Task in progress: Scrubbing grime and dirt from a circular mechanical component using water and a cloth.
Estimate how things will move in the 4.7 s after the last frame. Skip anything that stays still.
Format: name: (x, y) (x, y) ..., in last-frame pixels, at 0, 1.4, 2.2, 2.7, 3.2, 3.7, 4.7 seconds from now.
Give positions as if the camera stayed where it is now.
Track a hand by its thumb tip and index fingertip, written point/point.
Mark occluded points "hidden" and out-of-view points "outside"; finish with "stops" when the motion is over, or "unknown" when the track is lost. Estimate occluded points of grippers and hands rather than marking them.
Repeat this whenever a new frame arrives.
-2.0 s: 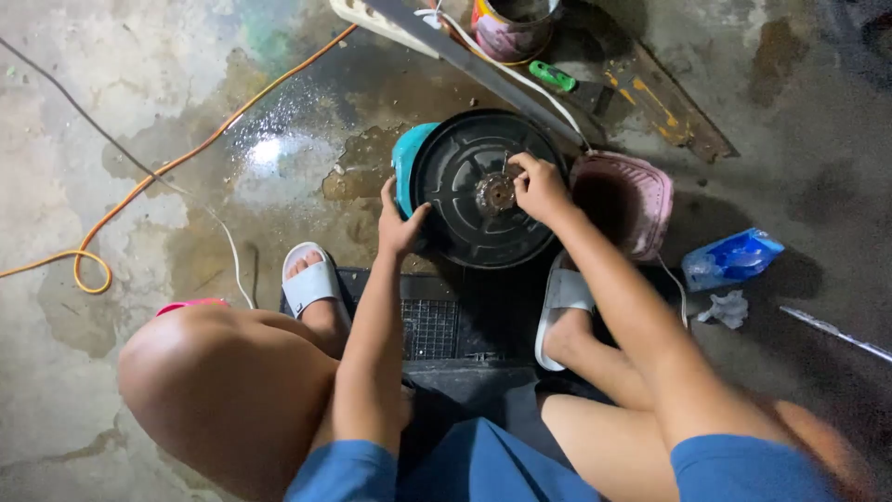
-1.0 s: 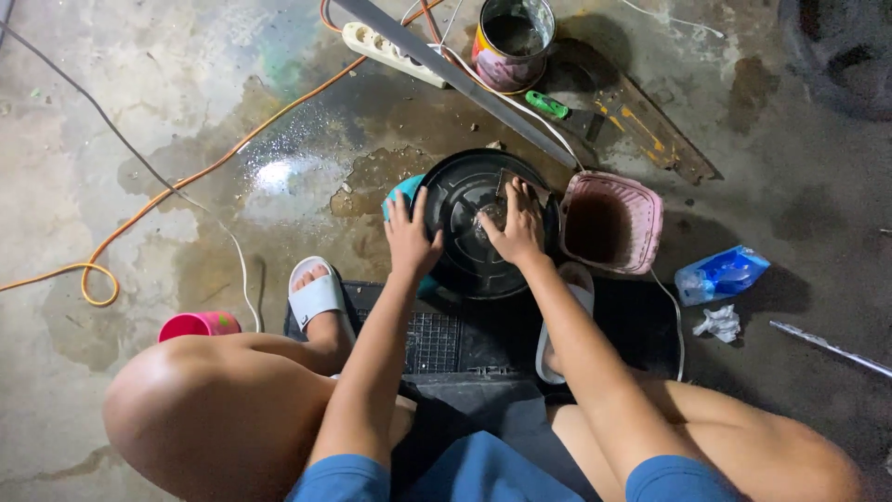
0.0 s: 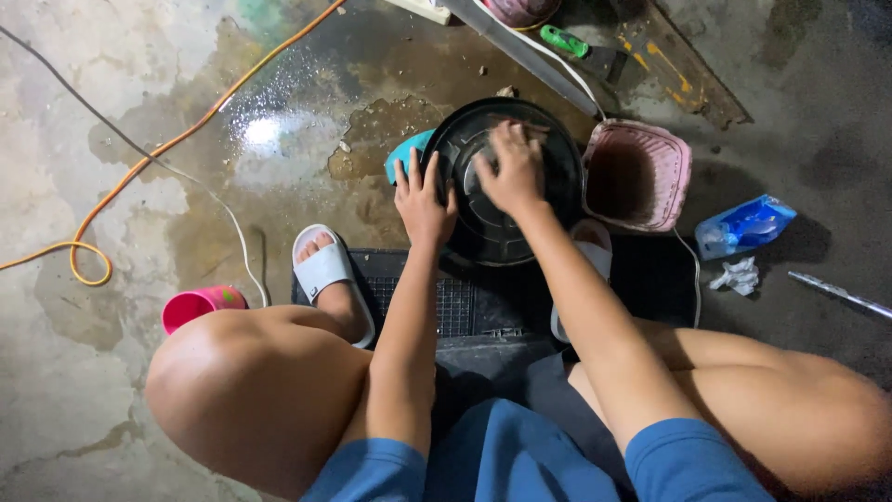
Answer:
small brown scrubbing cloth: (521, 134) (498, 138) (521, 134) (500, 127) (526, 134) stops
right hand: (475, 157)/(490, 133) (465, 154)/(469, 156) (513, 149)/(516, 138) (479, 169)/(465, 151) (523, 153)/(529, 135) (533, 140)/(523, 124) (534, 138)/(520, 135)

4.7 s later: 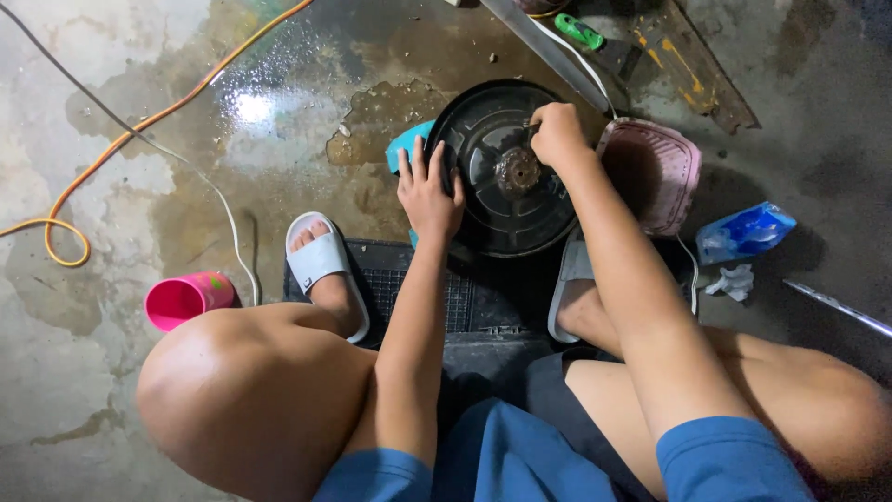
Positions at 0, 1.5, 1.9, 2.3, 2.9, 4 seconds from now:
right hand: (545, 133)/(530, 128) (532, 122)/(524, 119) (521, 116)/(528, 104) (525, 134)/(526, 119) (523, 116)/(520, 119) (527, 128)/(536, 112)

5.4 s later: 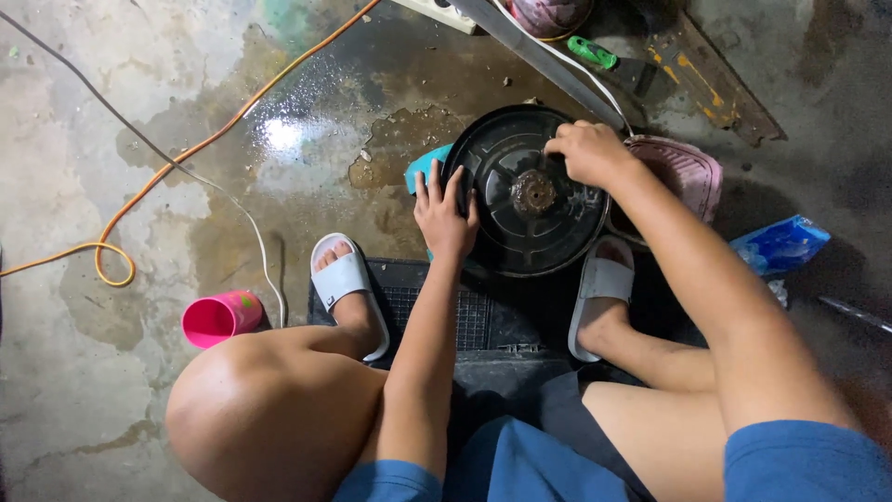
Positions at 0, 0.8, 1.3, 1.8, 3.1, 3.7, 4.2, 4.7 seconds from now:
small brown scrubbing cloth: (563, 145) (561, 154) (554, 162) (556, 150) (556, 134) (554, 136) (555, 133) (552, 149)
right hand: (576, 151)/(548, 151) (565, 162)/(546, 162) (558, 173)/(541, 173) (548, 160)/(537, 157) (547, 155)/(546, 123) (540, 160)/(535, 135) (532, 150)/(533, 126) (517, 158)/(521, 143)

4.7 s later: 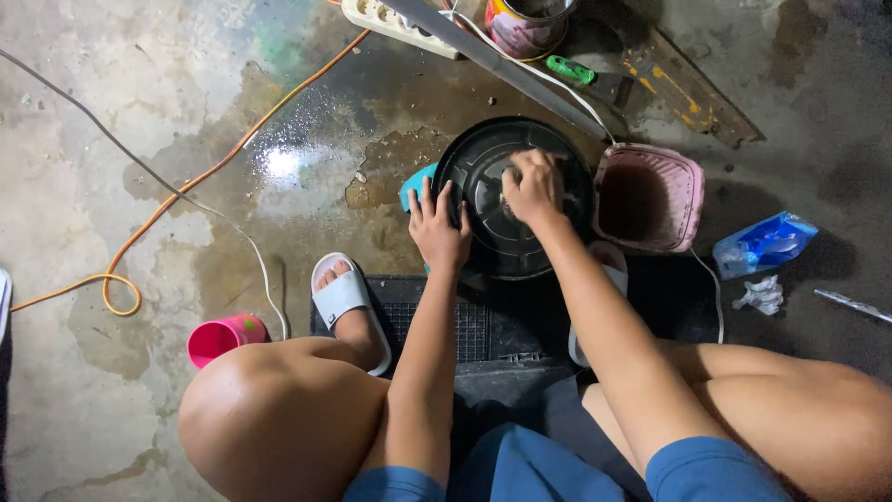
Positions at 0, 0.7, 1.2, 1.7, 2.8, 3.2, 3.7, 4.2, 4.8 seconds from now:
small brown scrubbing cloth: (541, 160) (526, 152) (508, 158) (512, 157) (532, 151) (493, 155) (508, 137) (487, 146) (489, 134)
left hand: (465, 206)/(450, 182) (465, 207)/(451, 184) (466, 208)/(451, 184) (464, 208)/(450, 184) (460, 205)/(446, 182) (463, 210)/(443, 182) (466, 208)/(426, 179) stops
right hand: (508, 170)/(511, 157) (508, 167)/(503, 152) (506, 181)/(512, 174) (511, 158)/(517, 163) (505, 173)/(522, 144) (458, 196)/(473, 157) (476, 162)/(496, 133) (456, 181)/(460, 150) (464, 169)/(471, 138)

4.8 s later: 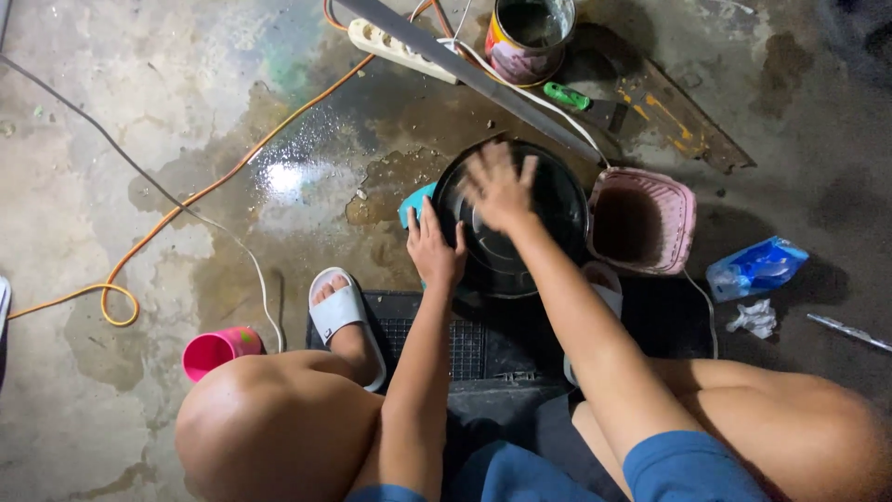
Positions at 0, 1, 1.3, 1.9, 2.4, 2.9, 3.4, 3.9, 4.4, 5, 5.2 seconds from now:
small brown scrubbing cloth: (488, 153) (472, 168) (521, 155) (529, 162) (458, 187) (460, 204) (472, 232) (498, 263) (535, 260) (564, 223) (561, 225)
left hand: (463, 226)/(426, 196) (463, 230)/(427, 193) (464, 221)/(427, 192) (461, 221)/(424, 194) (456, 222)/(421, 194) (441, 221)/(418, 197) (442, 218)/(431, 195) (436, 219)/(430, 197) (435, 220)/(432, 201) (451, 225)/(426, 210) (448, 226)/(424, 210)
right hand: (463, 186)/(471, 156) (438, 207)/(453, 168) (485, 175)/(513, 149) (471, 186)/(521, 154) (436, 227)/(446, 197) (444, 248)/(448, 218) (451, 285)/(458, 249) (493, 316)/(488, 274) (505, 314)/(518, 269) (519, 273)/(550, 229) (515, 288)/(544, 234)

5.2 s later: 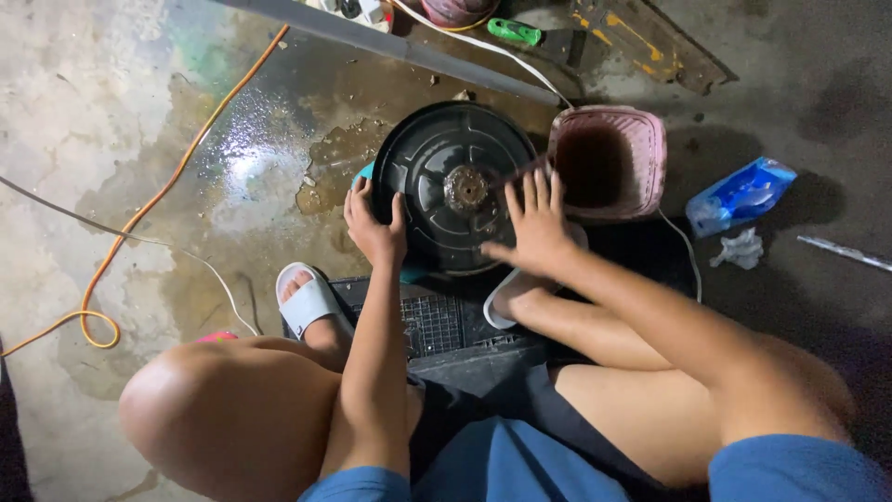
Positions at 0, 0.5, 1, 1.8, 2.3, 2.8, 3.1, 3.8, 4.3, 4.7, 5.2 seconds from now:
small brown scrubbing cloth: (524, 176) (530, 189) (547, 182) (544, 190) (548, 180) (537, 202) (534, 208) (535, 206) (547, 189) (534, 204) (535, 199)
right hand: (481, 250)/(509, 188) (489, 261)/(517, 198) (486, 246)/(531, 193) (480, 245)/(528, 200) (487, 227)/(532, 189) (478, 252)/(526, 212) (474, 261)/(522, 217) (469, 261)/(520, 214) (477, 238)/(529, 196) (468, 262)/(519, 213) (470, 254)/(520, 209)

